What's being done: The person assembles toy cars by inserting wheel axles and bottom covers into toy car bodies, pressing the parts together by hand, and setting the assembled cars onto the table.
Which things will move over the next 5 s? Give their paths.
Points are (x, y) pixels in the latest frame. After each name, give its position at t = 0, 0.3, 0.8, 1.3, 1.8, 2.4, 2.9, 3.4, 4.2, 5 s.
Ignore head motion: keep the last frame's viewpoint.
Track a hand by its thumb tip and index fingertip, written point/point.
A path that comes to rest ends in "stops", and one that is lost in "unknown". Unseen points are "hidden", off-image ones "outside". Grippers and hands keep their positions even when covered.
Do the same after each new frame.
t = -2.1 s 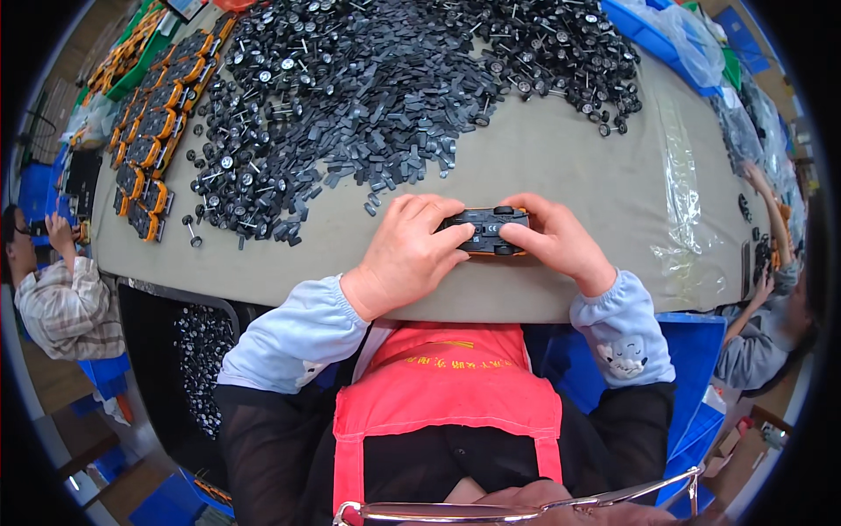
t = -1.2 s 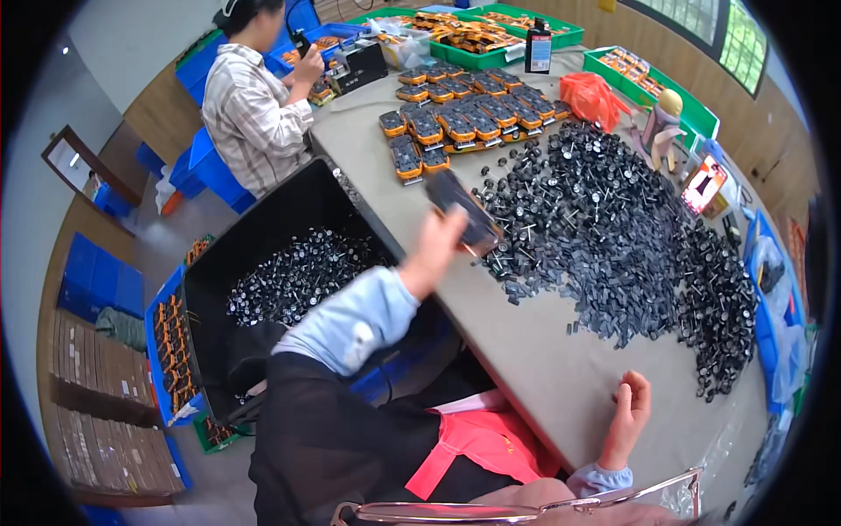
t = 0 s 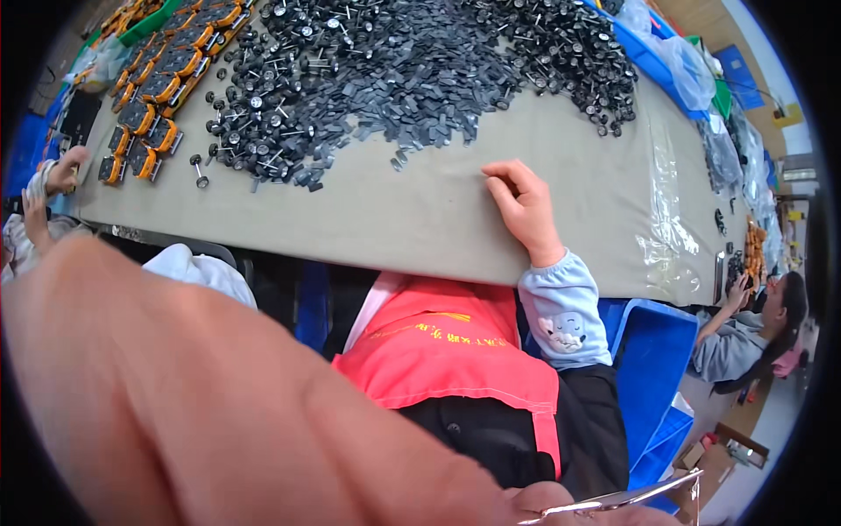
right hand: (496, 180)/(492, 172) (492, 195)/(487, 187) stops

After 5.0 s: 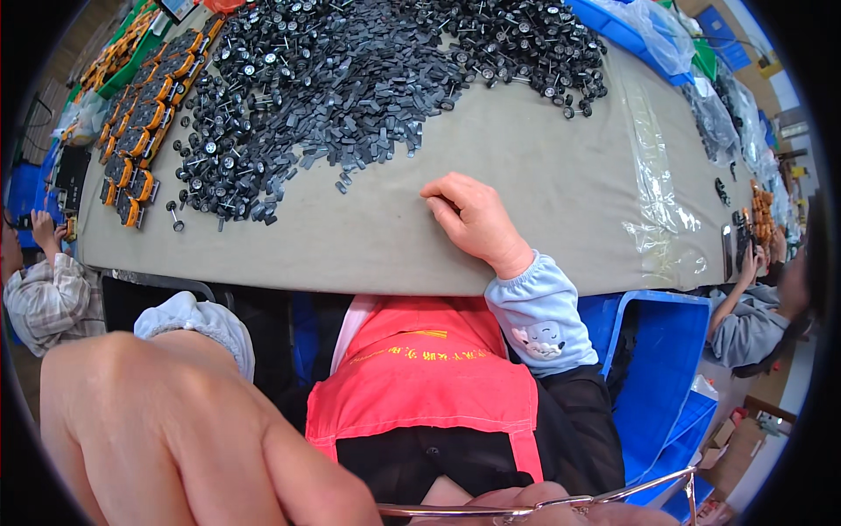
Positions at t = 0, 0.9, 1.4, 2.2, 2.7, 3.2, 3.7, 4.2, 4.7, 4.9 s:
handful of wheel axles: hidden hidden hidden hidden (561, 11) (548, 83) (515, 118) (514, 125) stops
left hand: (165, 507)/(157, 505) (185, 517)/outside outside (349, 425)/(355, 429) (462, 231)/(472, 223) (459, 220)/(466, 215) (460, 216)/(467, 209) (388, 135)/(385, 100) (427, 214)/(445, 201) (471, 277)/(495, 263)

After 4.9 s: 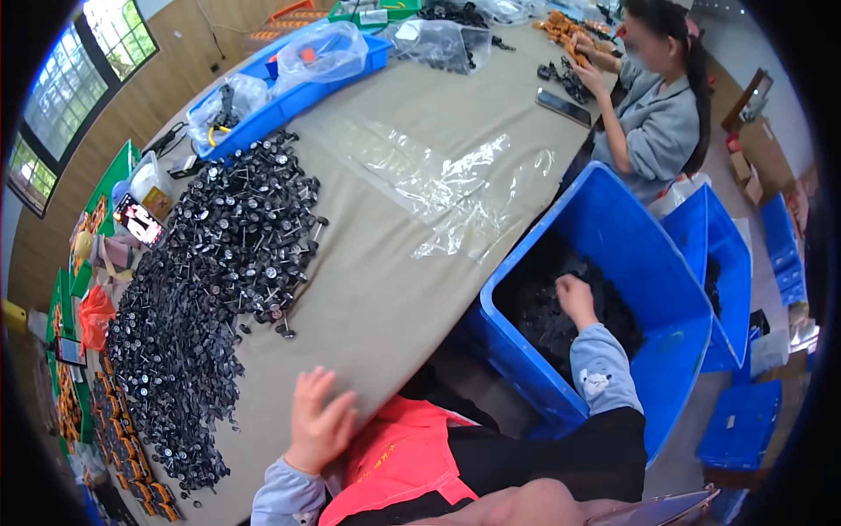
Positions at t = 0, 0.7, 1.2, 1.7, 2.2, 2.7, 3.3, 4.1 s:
orange toy car body: hidden hidden (476, 104) (476, 104) (445, 233) (298, 378) (293, 383) (288, 399)
left hand: (352, 412)/(351, 392) (381, 408)/(384, 386) (383, 405)/(384, 384) (384, 407)/(385, 386) (369, 418)/(365, 406) (244, 429)/(241, 423) (272, 445)/(272, 449) (271, 444)/(269, 430)
right hand: (560, 288)/(558, 282) (474, 285)/(475, 263) (483, 277)/(483, 258) (464, 234)/(442, 211) (458, 255)/(425, 223) (321, 385)/(274, 365) (317, 387)/(270, 369) (311, 399)/(269, 385)

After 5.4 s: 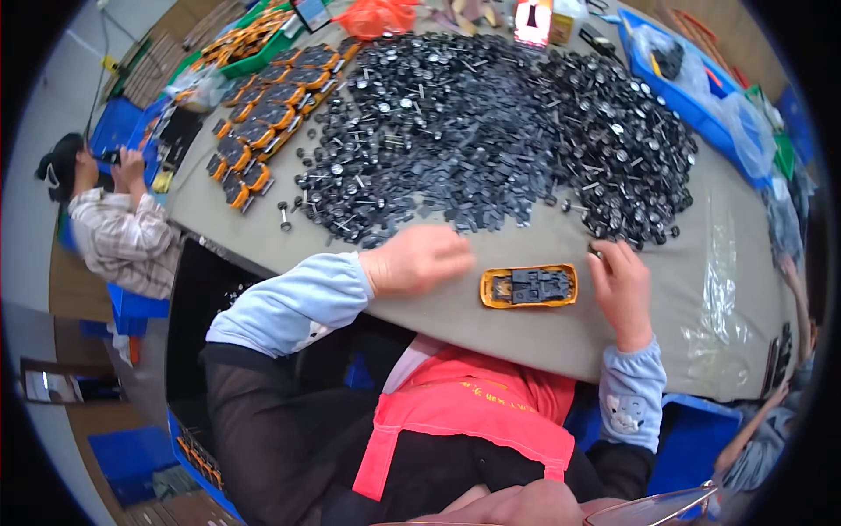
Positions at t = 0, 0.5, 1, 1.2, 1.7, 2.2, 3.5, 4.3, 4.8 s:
orange toy car body: (528, 285) (528, 285) (528, 285) (528, 285) (529, 283) (525, 281) (475, 248) (526, 276) (511, 277)
axle with two black wheels: (598, 254) (630, 243) (592, 270) (565, 277) (557, 279) (552, 286) (495, 251) (548, 282) hidden
axle with two black wheels: hidden hidden (431, 233) (453, 266) (457, 269) (498, 280) (454, 246) (494, 270) (497, 273)
black car bottom cover: hidden hidden hidden hidden hidden hidden hidden (633, 317) (534, 279)
left hand: (446, 264)/(465, 257) (395, 142)/(393, 141) (430, 234)/(428, 229) (447, 286)/(446, 275) (452, 291)/(455, 276) (492, 299)/(513, 261) (442, 265)/(461, 224) (487, 292)/(502, 249) (492, 296)/(508, 243)
right hand: (586, 267)/(593, 246) (632, 243)/(632, 235) (605, 287)/(605, 274) (576, 304)/(577, 290) (567, 305)/(566, 289) (551, 311)/(547, 265) (650, 444)/(653, 446) (637, 344)/(651, 323) (574, 311)/(575, 280)

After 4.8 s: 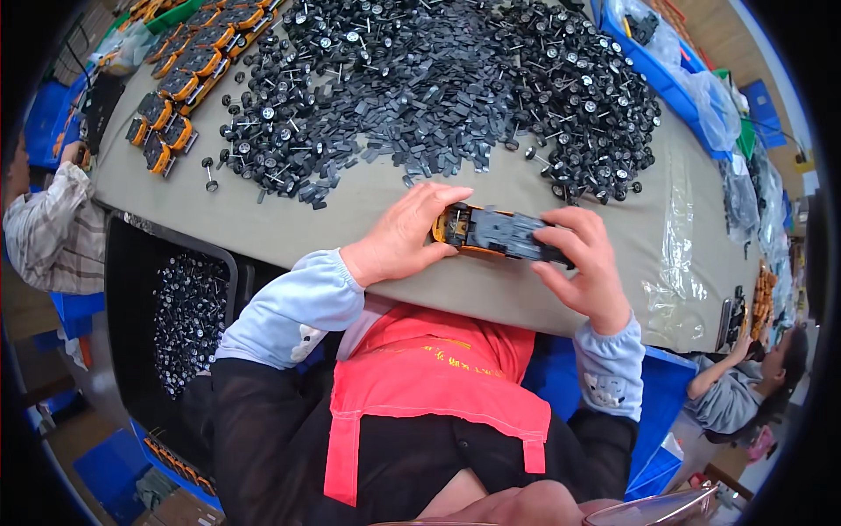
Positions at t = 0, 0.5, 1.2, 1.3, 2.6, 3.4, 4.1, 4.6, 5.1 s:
orange toy car body: (481, 231) (481, 230) (492, 233) (491, 227) (127, 162) (121, 158) stops
black car bottom cover: (515, 237) (482, 229) (491, 234) (490, 229) (124, 159) stops
axle with two black wheels: hidden hidden hidden hidden hidden (584, 219) (558, 236) (561, 225) (563, 224)
left hand: (452, 250)/(471, 193) (457, 253)/(478, 191) (466, 264)/(481, 242) (464, 263)/(481, 239) (127, 166)/(129, 160) (395, 189)/(405, 184) (354, 179)/(353, 156) (313, 104)/(293, 78) (305, 46)/(295, 45)
right hand: (543, 267)/(547, 236) (500, 265)/(498, 222) (515, 240)/(514, 221) (511, 233)/(510, 219) (485, 225)/(483, 218) (592, 210)/(595, 184) (558, 258)/(565, 234) (564, 248)/(564, 232) (565, 245)/(565, 229)

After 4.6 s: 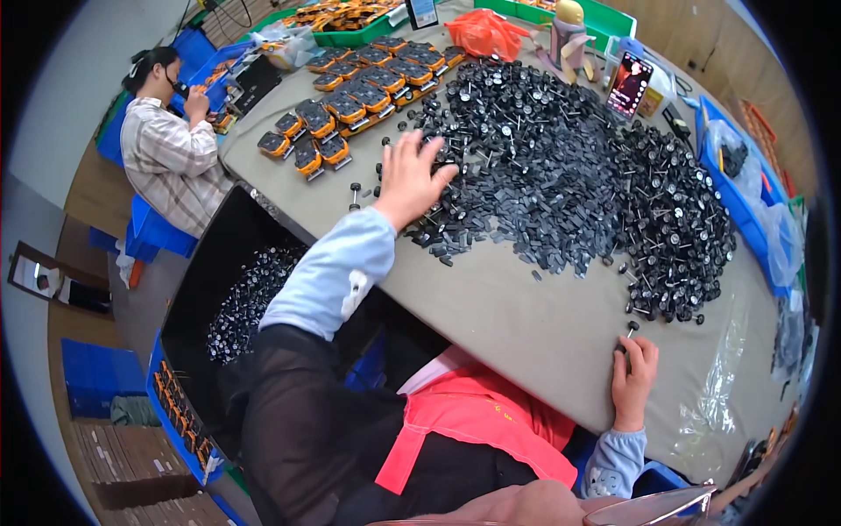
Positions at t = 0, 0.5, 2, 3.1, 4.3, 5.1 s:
axle with two black wheels: (627, 337) (629, 336) (630, 331) (634, 332) (630, 332) (604, 317)
left hand: (459, 176)/(448, 147) (462, 122)/(452, 117) (434, 113)/(439, 112) (416, 174)/(413, 154) (443, 215)/(430, 167) (562, 363)/(590, 356)

